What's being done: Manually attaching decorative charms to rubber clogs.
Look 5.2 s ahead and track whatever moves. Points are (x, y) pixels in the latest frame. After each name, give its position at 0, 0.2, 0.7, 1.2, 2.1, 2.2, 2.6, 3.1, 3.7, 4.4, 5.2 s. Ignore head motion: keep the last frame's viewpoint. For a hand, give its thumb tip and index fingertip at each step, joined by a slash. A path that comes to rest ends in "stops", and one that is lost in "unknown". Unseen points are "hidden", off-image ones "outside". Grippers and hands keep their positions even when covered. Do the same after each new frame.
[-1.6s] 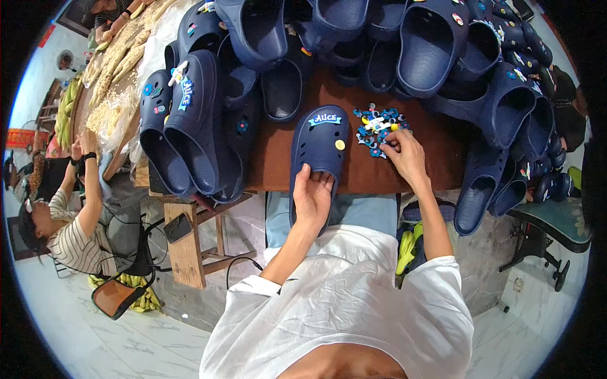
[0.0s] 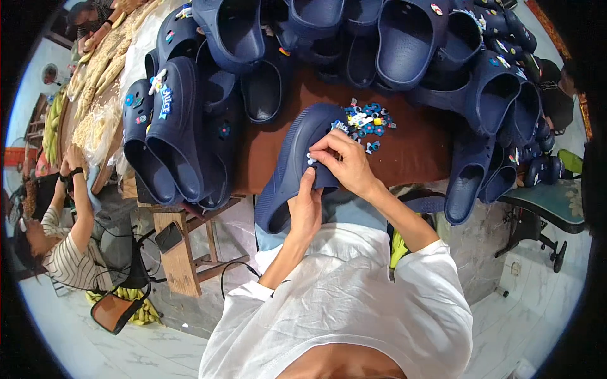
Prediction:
pale blue mouse charm: (311, 159) (313, 160) (308, 162) (297, 161) (294, 160) (294, 160) (308, 161) (314, 162) (316, 162) (316, 162) (300, 160)
pale blue mouse charm: hidden hidden hidden hidden (372, 144) (374, 142) (331, 150) (317, 152) (316, 152) (316, 152) (299, 149)
left hand: (310, 170)/(304, 156) (310, 171)/(305, 158) (309, 168)/(302, 156) (291, 168)/(296, 163) (296, 169)/(291, 161) (297, 169)/(291, 160) (314, 171)/(300, 157) (319, 175)/(305, 159) (321, 177)/(308, 161) (320, 175)/(310, 158) (308, 174)/(301, 158)
right hand: (316, 154)/(316, 150) (315, 155)/(315, 152) (312, 161)/(316, 157) (318, 175)/(313, 158) (373, 148)/(378, 142) (377, 143)/(379, 136) (337, 150)/(332, 142) (322, 153)/(321, 147) (321, 151)/(323, 150) (319, 150)/(325, 152) (308, 150)/(308, 146)

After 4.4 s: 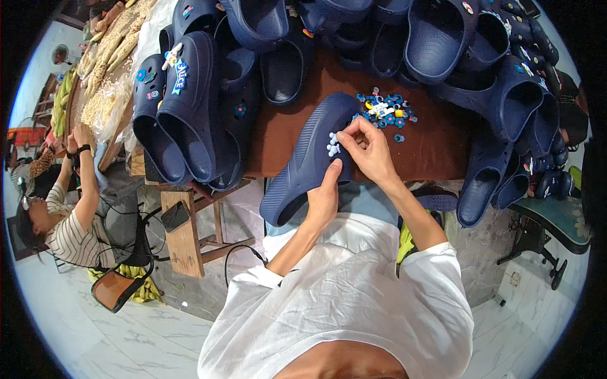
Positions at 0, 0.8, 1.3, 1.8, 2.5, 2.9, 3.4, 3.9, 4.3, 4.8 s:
navy clog with Alice banner: (309, 156) (307, 151) (309, 150) (312, 148) (313, 147) (316, 148) (319, 150) (320, 149) (314, 144) (313, 145)
round yellow charm: hidden hidden (349, 144) (345, 141) (348, 140) (351, 142) (353, 147) (346, 140) (335, 138) (335, 134)
pale blue mouse charm: (333, 149) (316, 145) (308, 140) (303, 138) (306, 134) (309, 138) (311, 142) (305, 138) (294, 142) (294, 142)
pale blue mouse charm: (334, 138) (317, 134) (309, 130) (306, 127) (310, 124) (310, 128) (314, 131) (308, 129) (297, 132) (295, 132)
pink and blue charm: hidden (401, 137) (397, 138) (398, 138) (352, 127) (353, 129) (355, 135) (351, 129) (340, 126) (338, 123)
left hand: (337, 163)/(327, 144) (324, 161)/(317, 144) (318, 156)/(319, 144) (337, 156)/(324, 139) (331, 151)/(333, 147) (339, 159)/(336, 145) (341, 166)/(335, 146) (328, 156)/(329, 154) (314, 156)/(315, 139) (317, 159)/(318, 146)
right hand: (338, 137)/(343, 139) (326, 136)/(327, 132) (402, 139)/(402, 131) (398, 141)/(402, 137) (353, 134)/(356, 129) (355, 131)/(359, 122) (356, 135)/(363, 112) (373, 123)/(373, 110) (404, 128)/(402, 123) (380, 134)/(379, 126)

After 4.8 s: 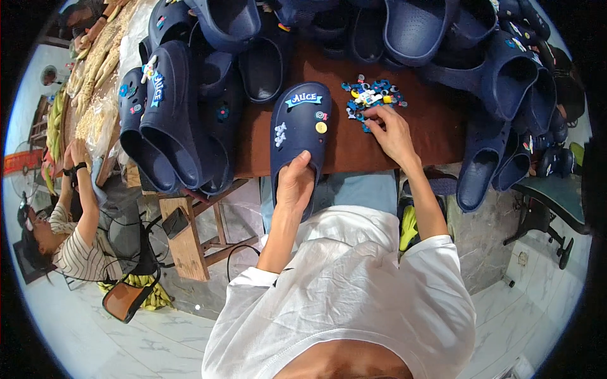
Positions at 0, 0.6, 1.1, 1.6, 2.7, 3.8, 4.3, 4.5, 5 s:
round yellow charm: (321, 127) (331, 130) (333, 130) (337, 132) (335, 129) (329, 124) (338, 128) (342, 131) hidden
pale blue mouse charm: (280, 139) (289, 140) (291, 141) (294, 143) (294, 144) (287, 137) (296, 140) (302, 141) (323, 145)
pale blue mouse charm: (280, 129) (289, 130) (291, 131) (294, 133) (291, 133) (288, 127) (295, 129) (301, 130) (324, 133)
pink and blue charm: (322, 116) (331, 119) (334, 118) (335, 119) (332, 117) (328, 114) (337, 117) (341, 119) hidden
small white charm: (366, 123) (336, 144) (338, 143) (340, 144) (338, 141) (330, 137) (340, 142) (345, 144) hidden
pale blue mouse charm: hidden hidden hidden hidden hidden hidden (361, 112) (365, 114) (322, 159)
left hand: (304, 154)/(305, 141) (318, 155)/(314, 139) (323, 157)/(318, 141) (329, 159)/(324, 146) (334, 159)/(328, 148) (280, 155)/(293, 146) (292, 161)/(299, 151) (298, 164)/(306, 152) (319, 169)/(319, 156)
right hand: (369, 122)/(368, 114) (343, 144)/(340, 138) (340, 144)/(339, 139) (340, 145)/(341, 141) (338, 143)/(339, 140) (354, 121)/(359, 111) (363, 115)/(367, 112) (366, 117)/(367, 119) (332, 159)/(337, 159)

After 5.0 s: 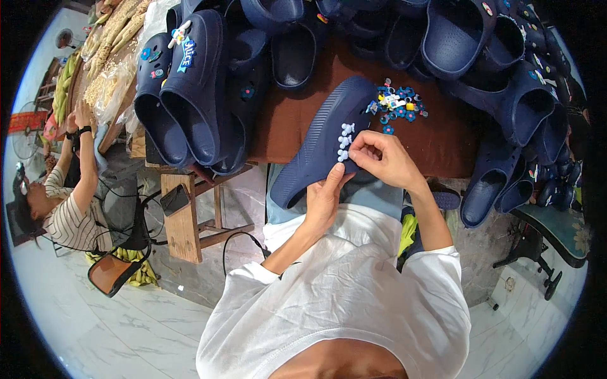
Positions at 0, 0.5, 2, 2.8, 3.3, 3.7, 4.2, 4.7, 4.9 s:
navy clog with Alice banner: (322, 142) (319, 147) (334, 142) (343, 128) (385, 123) (447, 95) (536, 83) (545, 75) (539, 72)
round yellow charm: hidden hidden hidden (366, 138) (404, 133) (470, 90) hidden hidden hidden
pale blue mouse charm: (344, 141) (344, 148) (339, 140) (321, 129) (355, 122) (417, 82) hidden hidden hidden
pale blue mouse charm: (347, 129) (348, 137) (345, 129) (326, 119) (360, 109) (423, 70) hidden hidden hidden
pink and blue charm: hidden hidden hidden (372, 126) (411, 118) (476, 75) hidden hidden hidden
small white charm: hidden hidden hidden (361, 151) (399, 149) (465, 108) hidden hidden hidden
pale blue mouse charm: (342, 154) (341, 157) (337, 152) (317, 140) (350, 135) (411, 95) hidden hidden hidden
left hand: (338, 164)/(338, 151) (342, 162)/(328, 148) (322, 150)/(337, 146) (307, 139)/(320, 131) (345, 139)/(367, 138) (399, 180)/(424, 177) (391, 197)/(397, 191) (388, 200)/(392, 194) (384, 200)/(388, 195)
right hand: (352, 155)/(357, 157) (352, 159)/(358, 158) (351, 157)/(350, 150) (383, 143)/(399, 128) (340, 207)/(356, 178) (419, 187)/(434, 165) (530, 116)/(514, 107) (549, 104)/(531, 94) (539, 100)/(524, 94)

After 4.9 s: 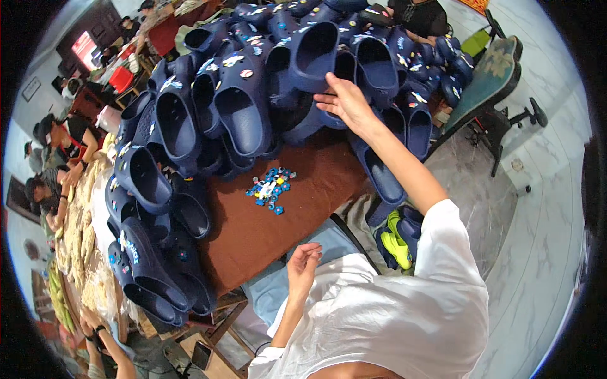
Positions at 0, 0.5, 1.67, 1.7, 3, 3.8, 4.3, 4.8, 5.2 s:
navy clog with Alice banner: (315, 54) (311, 59) (319, 116) (318, 115) (320, 119) (315, 131) (312, 137) stops
plain navy clog: (379, 169) (379, 169) (364, 190) (364, 189) (346, 196) (343, 210) (308, 248) (251, 252) (245, 247)
left hand: (316, 252)/(318, 246) (318, 250)/(320, 244) (336, 165)/(324, 160) (333, 163)/(322, 160) (327, 203)/(324, 174) (322, 222)/(323, 191) (287, 280)/(285, 245) (249, 287)/(230, 259) (247, 277)/(226, 256)
right hand: (328, 74)/(324, 83) (363, 116)/(362, 109) (376, 173)/(381, 152) (376, 174)/(381, 152) (410, 136)/(413, 135) (324, 153)/(342, 112) (318, 155)/(347, 120) (318, 173)/(344, 140) (324, 172)/(337, 149)

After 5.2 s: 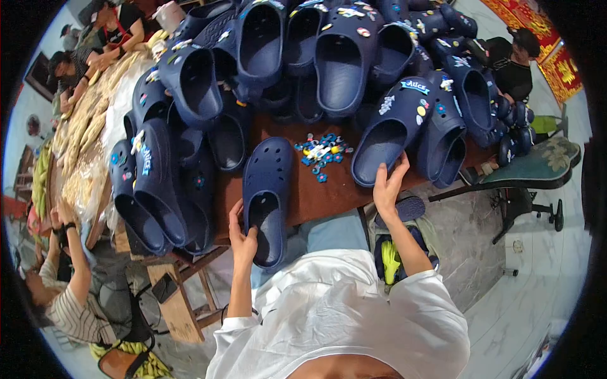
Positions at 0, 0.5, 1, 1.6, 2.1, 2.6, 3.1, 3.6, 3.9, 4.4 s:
navy clog with Alice banner: (392, 128) (458, 102) (486, 172) (466, 168) stops
round yellow charm: (421, 111) (490, 91) hidden hidden hidden hidden hidden hidden hidden hidden
pale blue mouse charm: (386, 104) (457, 72) hidden hidden hidden hidden hidden hidden hidden hidden
pale blue mouse charm: (390, 99) (459, 67) hidden hidden hidden hidden hidden hidden hidden hidden
pink and blue charm: (424, 103) (492, 84) hidden hidden hidden hidden hidden hidden hidden hidden
small white charm: (419, 119) (488, 102) hidden hidden hidden hidden hidden hidden hidden hidden
pale blue mouse charm: (382, 110) (455, 78) hidden hidden hidden hidden hidden hidden hidden hidden
blue flower charm: (322, 177) (322, 177) (322, 177) (322, 177) (322, 177) (322, 177) (322, 178) (312, 175) (290, 177) (293, 181)
left hand: (255, 231)/(244, 201) (251, 228)/(241, 200) (250, 227)/(240, 198) (250, 227)/(240, 198) (249, 227)/(240, 198) (255, 223)/(244, 199) (271, 229)/(264, 211) (278, 183)/(281, 189) (281, 185)/(281, 193) (287, 194)/(286, 189)
right hand: (381, 163)/(402, 148) (445, 136)/(461, 126) (482, 194)/(490, 189) (469, 182)/(472, 176) (467, 175)/(461, 177) (469, 189)/(473, 187) (326, 182)/(328, 172) (311, 182)/(314, 170) (295, 181)/(294, 171) (298, 189)/(294, 178)

